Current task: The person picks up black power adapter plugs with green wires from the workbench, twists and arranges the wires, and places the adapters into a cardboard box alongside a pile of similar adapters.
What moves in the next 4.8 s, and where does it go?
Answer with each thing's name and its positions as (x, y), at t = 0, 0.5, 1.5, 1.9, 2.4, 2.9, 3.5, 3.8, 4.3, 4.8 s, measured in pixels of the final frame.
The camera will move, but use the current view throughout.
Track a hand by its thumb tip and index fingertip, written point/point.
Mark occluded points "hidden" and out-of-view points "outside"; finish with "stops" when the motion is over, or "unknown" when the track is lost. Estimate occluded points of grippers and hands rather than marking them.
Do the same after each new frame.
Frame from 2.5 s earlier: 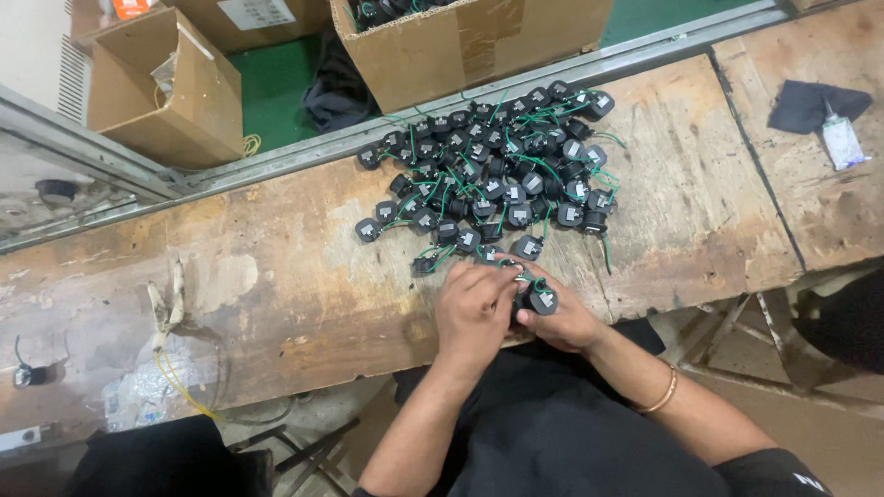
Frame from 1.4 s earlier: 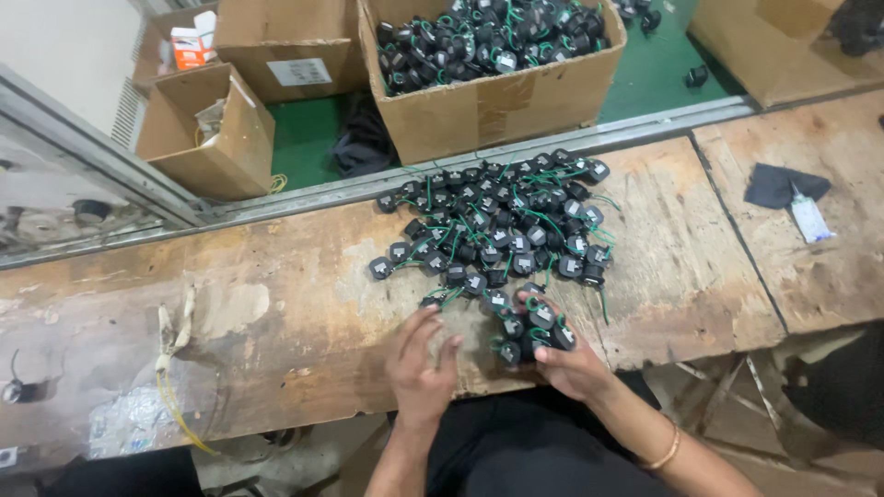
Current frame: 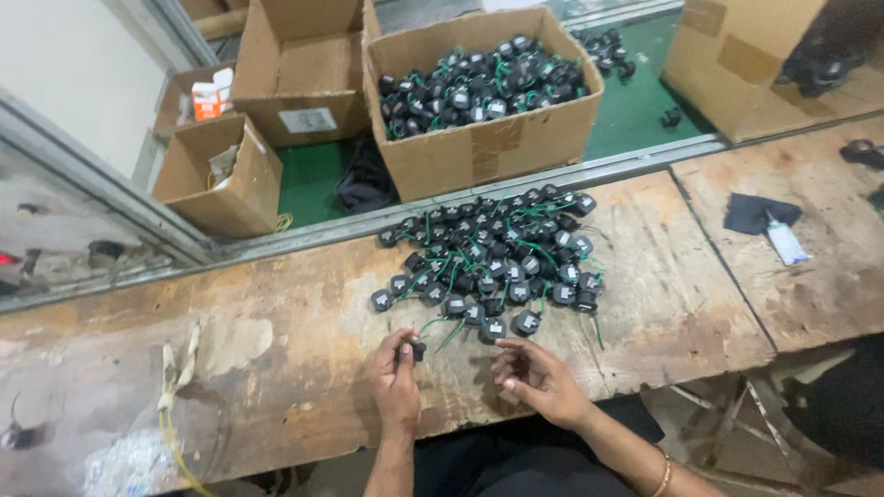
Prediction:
black adapter with green wire: (413, 349) (512, 356) hidden hidden hidden hidden hidden hidden hidden hidden
left hand: (419, 340)/(424, 331) (505, 335)/(514, 331) (440, 305)/(461, 279) (450, 314)/(467, 301) (467, 317)/(475, 307) (484, 317)/(484, 296) (513, 346)/(504, 335) (472, 315)/(462, 309) (402, 298)/(384, 277) (436, 295)/(431, 281)
right hand: (500, 383)/(492, 337) (496, 374)/(494, 320) (506, 367)/(506, 341) (498, 374)/(491, 357) (495, 366)/(488, 345) (494, 370)/(495, 318) (504, 354)/(509, 326) (501, 364)/(512, 339) (499, 365)/(486, 348) (506, 352)/(507, 321)

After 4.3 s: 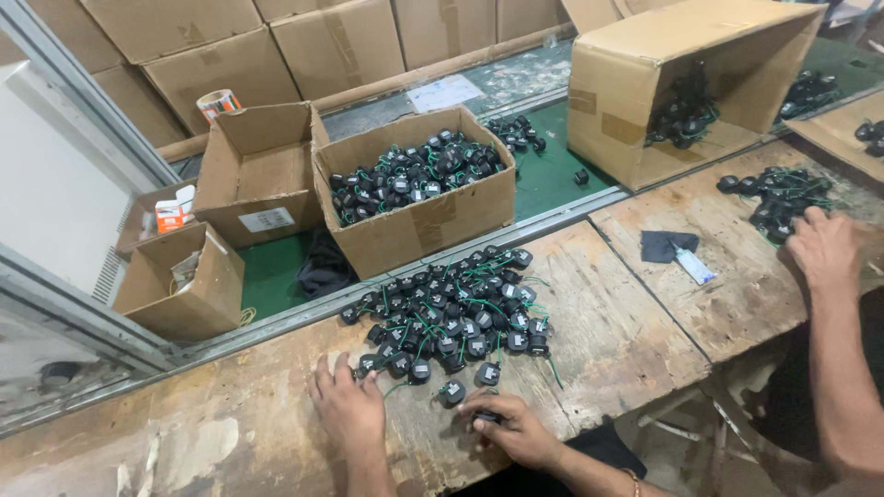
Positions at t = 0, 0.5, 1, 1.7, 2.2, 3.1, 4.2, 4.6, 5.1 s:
bunch of black adapters with green wires: (488, 417) (497, 397) (480, 419) (474, 426) (474, 421) (501, 423) (496, 421) (512, 397) (516, 390)
black adapter with green wire: (452, 393) (452, 393) (452, 393) (452, 393) (452, 393) (452, 393) (451, 416) (451, 423) hidden
black adapter with green wire: hidden hidden (368, 363) (368, 363) (368, 363) (366, 380) (475, 419) hidden hidden
left hand: (371, 373)/(351, 355) (402, 363)/(395, 350) (465, 386)/(458, 377) (467, 396)/(466, 388) (471, 408)/(465, 389) (379, 372)/(371, 362) (469, 401)/(449, 390) (461, 432)/(464, 410) (425, 383)/(428, 365)
right hand: (474, 425)/(459, 409) (478, 410)/(474, 379) (470, 434)/(459, 400) (463, 449)/(460, 409) (462, 438)/(464, 405) (475, 443)/(478, 425) (475, 432)/(474, 395) (515, 393)/(493, 368) (524, 385)/(502, 364)

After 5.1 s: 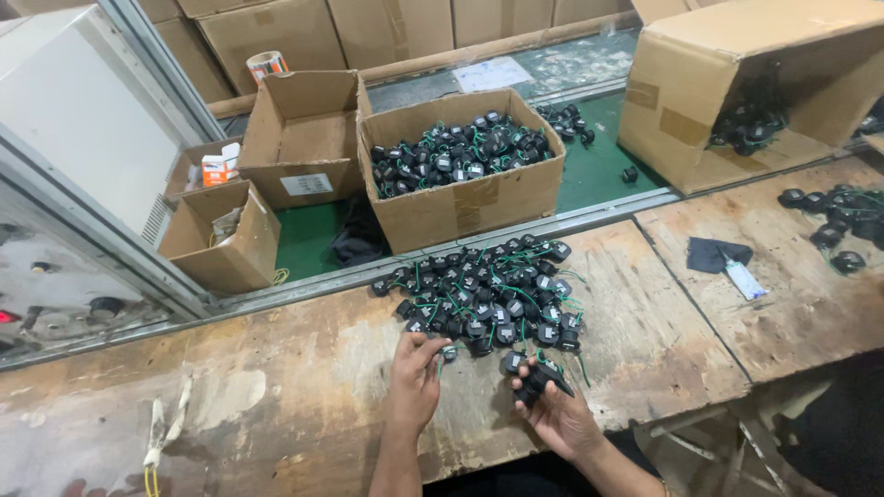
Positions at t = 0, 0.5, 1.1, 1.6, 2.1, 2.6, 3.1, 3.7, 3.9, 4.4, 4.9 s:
bunch of black adapters with green wires: (539, 382) (520, 392) (523, 382) (524, 222) hidden hidden hidden hidden hidden hidden hidden
bunch of black adapters with green wires: hidden hidden hidden hidden (430, 358) (486, 411) (483, 400) (489, 410) stops
left hand: (448, 363)/(453, 346) (490, 383)/(492, 373) (444, 356)/(438, 349) (459, 365)/(446, 339) (452, 358)/(437, 350) (494, 390)/(479, 382) (478, 379)/(481, 368) (456, 366)/(446, 358) (446, 361)/(433, 339) (469, 369)/(456, 354) (466, 362)/(469, 353)
right hand: (548, 378)/(526, 355) (515, 395)/(505, 371) (526, 383)/(511, 360) (493, 233)/(508, 201) (452, 197)/(454, 189) (474, 432)/(471, 377) (468, 419)/(466, 391) (480, 426)/(486, 400) (484, 421)/(488, 397) (488, 417)/(486, 364) (493, 423)/(487, 367)

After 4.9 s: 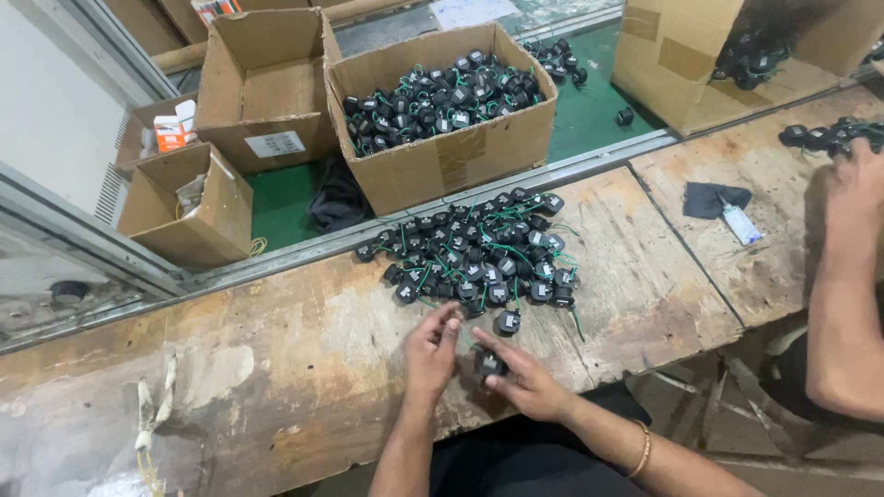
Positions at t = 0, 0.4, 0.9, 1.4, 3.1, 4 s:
bunch of black adapters with green wires: (489, 363) (499, 362) (499, 365) (507, 367) (506, 349) (520, 372)
left hand: (459, 324)/(461, 314) (477, 340)/(481, 333) (483, 341)/(468, 334) (414, 315)/(399, 291) (140, 446)/(200, 419) (203, 454)/(204, 442)
right hand: (488, 381)/(480, 327) (488, 383)/(503, 314) (491, 378)/(498, 327) (489, 373)/(481, 367) (488, 383)/(491, 356) (495, 388)/(504, 370)

